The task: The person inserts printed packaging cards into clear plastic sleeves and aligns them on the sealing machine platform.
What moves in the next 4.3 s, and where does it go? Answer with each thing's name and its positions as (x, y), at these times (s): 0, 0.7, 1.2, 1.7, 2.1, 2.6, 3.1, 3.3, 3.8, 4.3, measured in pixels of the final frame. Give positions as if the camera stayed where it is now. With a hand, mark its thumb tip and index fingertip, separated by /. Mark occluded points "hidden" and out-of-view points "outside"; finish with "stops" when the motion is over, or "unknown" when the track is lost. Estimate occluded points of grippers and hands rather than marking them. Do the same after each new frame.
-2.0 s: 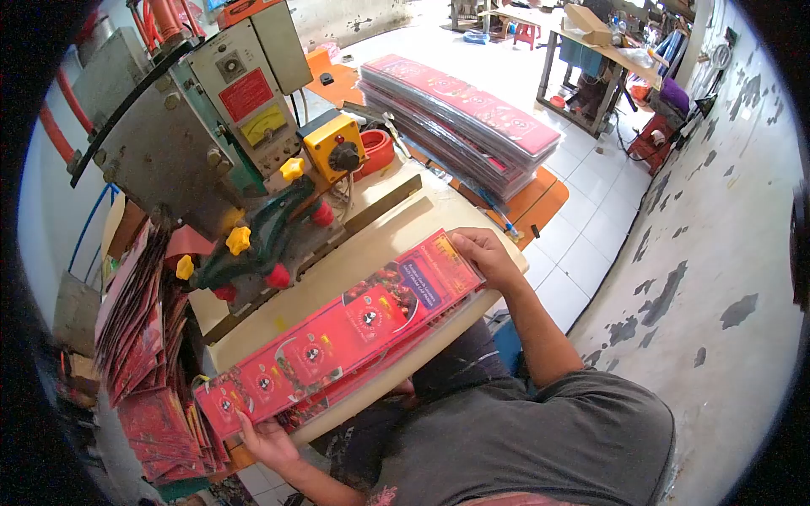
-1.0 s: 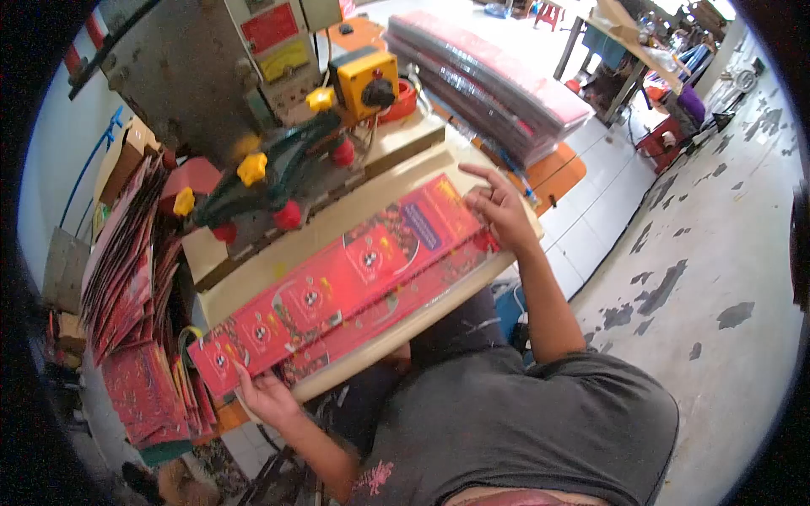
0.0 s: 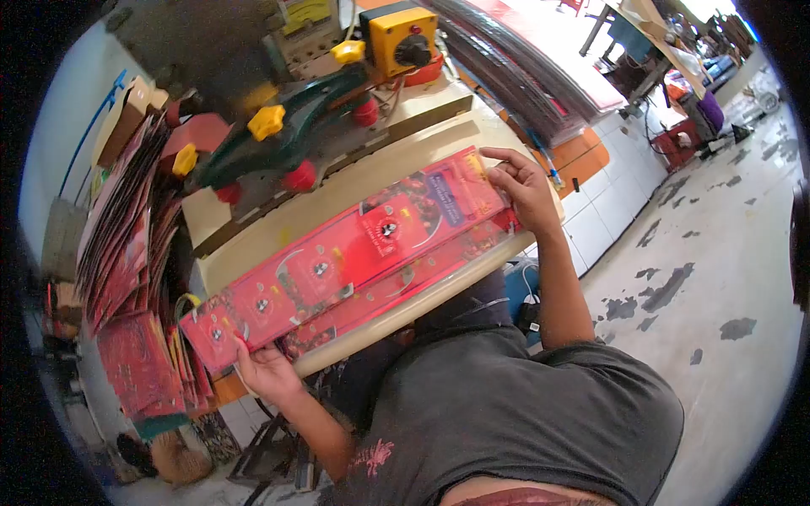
long red printed card in clear sleeve: (351, 250) (322, 270) (284, 313) (114, 306) (102, 200) (109, 197) stops
long red printed card in clear sleeve: (395, 283) (395, 283) (395, 283) (395, 283) (395, 283) (378, 276) (376, 275) (379, 273) stops
left hand: (234, 344)/(229, 326) (235, 347)/(223, 326) (242, 367)/(227, 347) (93, 362)/(86, 345) (69, 272)/(73, 278) (255, 317)/(246, 300) (362, 325)/(341, 288) stops
right hand: (491, 172)/(481, 153) (493, 167)/(482, 158) (450, 198)/(443, 190) (443, 221)/(433, 216) (439, 230)/(433, 225) (440, 243)/(430, 230) (499, 190)/(508, 173) (507, 193)/(516, 185) (518, 185)/(520, 180) (517, 188)/(519, 182)

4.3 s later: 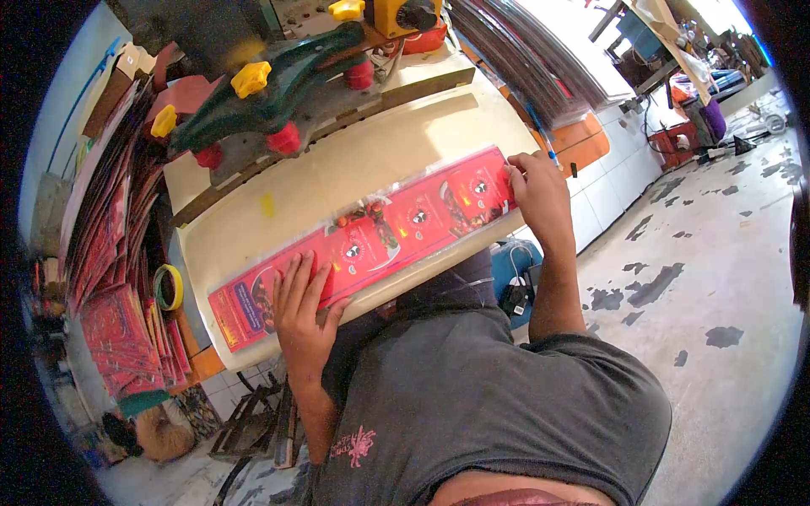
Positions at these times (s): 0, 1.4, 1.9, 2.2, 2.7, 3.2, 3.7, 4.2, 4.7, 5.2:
long red printed card in clear sleeve: (364, 243) (369, 234) (372, 246) (349, 238) (332, 179) (329, 173) (301, 187) (280, 198) (288, 190) (330, 167)
left hand: (345, 300)/(324, 263) (209, 323)/(189, 319) (202, 338)/(203, 338) (186, 327)/(180, 321) (197, 246)/(190, 238) (196, 244)/(191, 234) (196, 247)/(190, 238) (201, 245)/(190, 233) (200, 244)/(192, 236) (198, 241)/(189, 228)
right hand: (514, 168)/(516, 163) (527, 152)/(513, 142) (557, 161)/(540, 138) (510, 149)/(504, 136) (458, 113)/(461, 104) stops

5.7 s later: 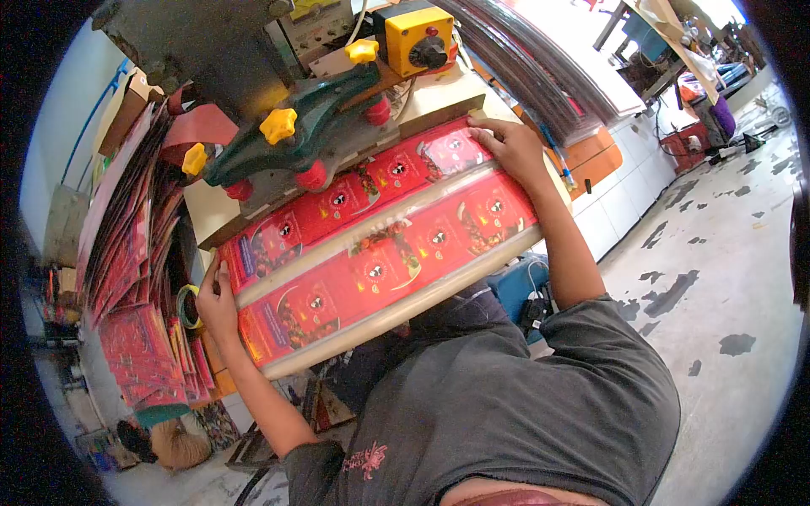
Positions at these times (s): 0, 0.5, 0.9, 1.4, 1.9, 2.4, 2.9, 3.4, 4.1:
long red printed card in clear sleeve: (352, 196) (348, 196) (347, 198) (343, 199) (341, 201) (331, 206) (337, 207) (349, 197) (349, 195)
left hand: (221, 265)/(214, 253) (221, 265)/(213, 253) (222, 265)/(215, 256) (222, 264)/(216, 255) (222, 267)/(216, 258) (221, 267)/(216, 260) (223, 279)/(219, 273) (225, 279)/(219, 271) (236, 295)/(224, 278)
right hand: (473, 133)/(473, 124) (473, 133)/(476, 125) (472, 132)/(475, 123) (473, 132)/(475, 121) (476, 130)/(477, 122) (473, 131)/(475, 123) (481, 136)/(476, 125) (484, 144)/(479, 133) (486, 145)/(479, 134)

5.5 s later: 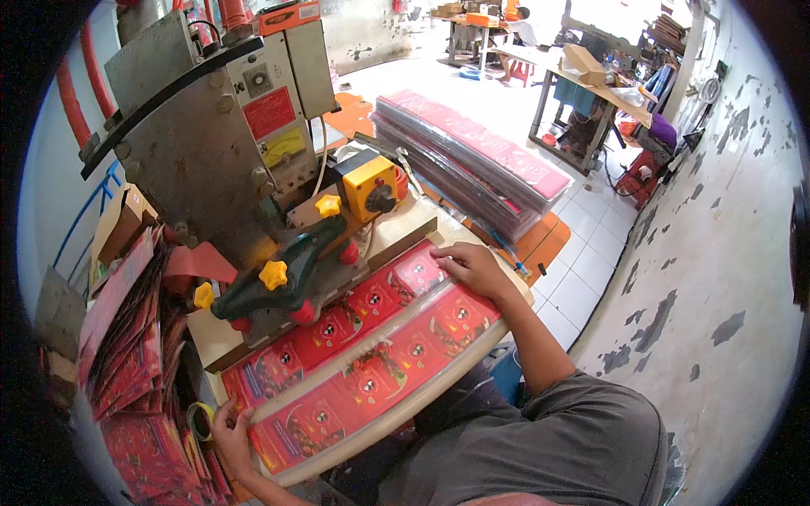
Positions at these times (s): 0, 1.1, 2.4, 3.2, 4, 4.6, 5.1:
long red printed card in clear sleeve: (338, 323) (337, 325) (332, 330) (321, 337) (334, 330) (329, 332) (324, 333)
left hand: (249, 412)/(233, 401) (244, 408)/(233, 400) (235, 396)/(227, 389) stops

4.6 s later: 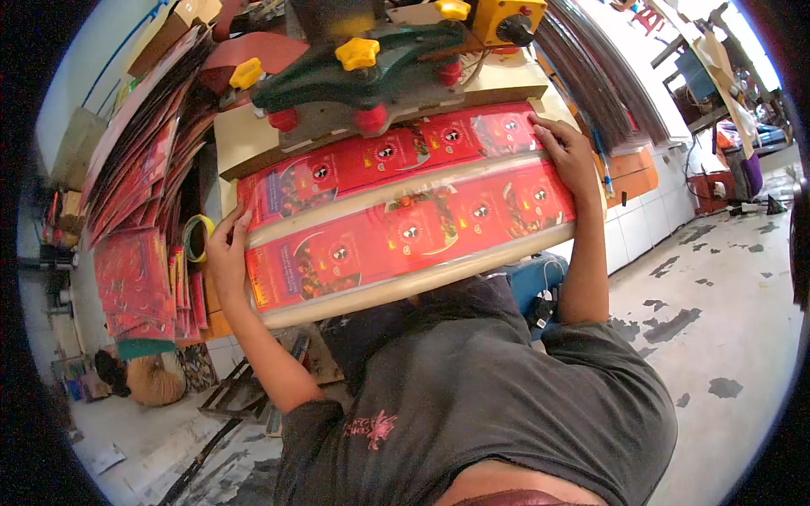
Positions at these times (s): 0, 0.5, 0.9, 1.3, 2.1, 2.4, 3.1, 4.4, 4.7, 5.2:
long red printed card in clear sleeve: (386, 156) (381, 155) (380, 156) (392, 154) (394, 149) (394, 149) (393, 152) (393, 190) (374, 224) (359, 241)
left hand: (245, 215)/(240, 207) (245, 217)/(240, 209) (244, 217)/(240, 208) (245, 216)/(240, 207) (245, 215)/(239, 205) (245, 216)/(239, 206) (243, 216)/(238, 207) (217, 251)/(209, 233) (224, 297)/(230, 280) (216, 328)/(214, 300)
right hand: (541, 130)/(536, 119) (539, 130)/(535, 119) (537, 129)/(531, 119) (542, 129)/(538, 119) (541, 130)/(537, 120) (541, 130)/(536, 120) (540, 132)/(537, 121) (575, 152)/(573, 122) (576, 172)/(581, 134) (332, 236)/(300, 210)

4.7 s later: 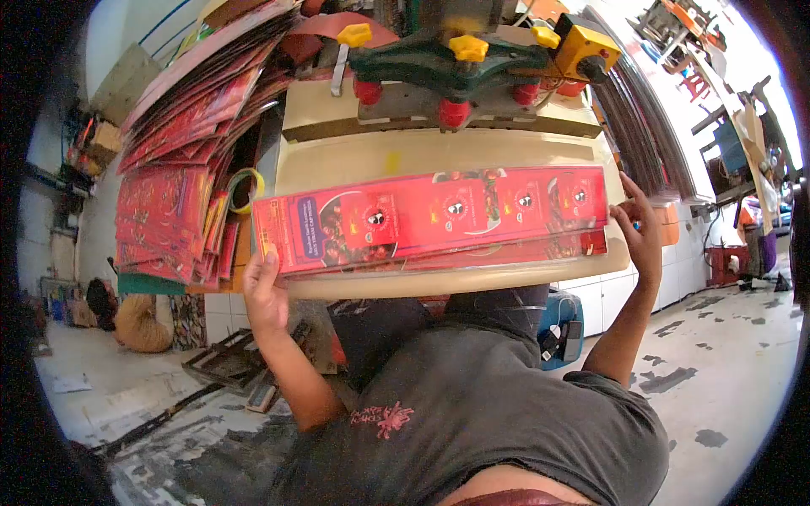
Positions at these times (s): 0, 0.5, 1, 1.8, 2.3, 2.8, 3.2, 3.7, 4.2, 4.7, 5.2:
long red printed card in clear sleeve: (437, 213) (428, 220) (366, 252) (376, 235) (415, 264) (403, 240) (407, 240) (369, 247) (363, 269) (381, 280) (366, 277)
thin clear plastic trim strip: hidden hidden hidden hidden (526, 271) (657, 173) (629, 174) (583, 176) (665, 195) hidden hidden
left hand: (266, 247)/(274, 234) (255, 271)/(259, 244) (249, 268)/(254, 247) (232, 284)/(231, 262) (219, 288)/(229, 281) (184, 289)/(183, 265) (183, 300)/(177, 268) (173, 308)/(168, 283) (175, 281)/(175, 266) (175, 286)/(177, 267) (186, 282)/(190, 252)
right hand: (612, 210)/(621, 177) (423, 199)/(402, 169) (215, 201)/(215, 184) (281, 171)/(285, 174) (570, 291)/(567, 286) (677, 186)/(680, 180) (539, 236)/(533, 194) (611, 165)/(594, 159) (702, 190)/(687, 185) (526, 263)/(520, 199) (494, 279)/(487, 268)

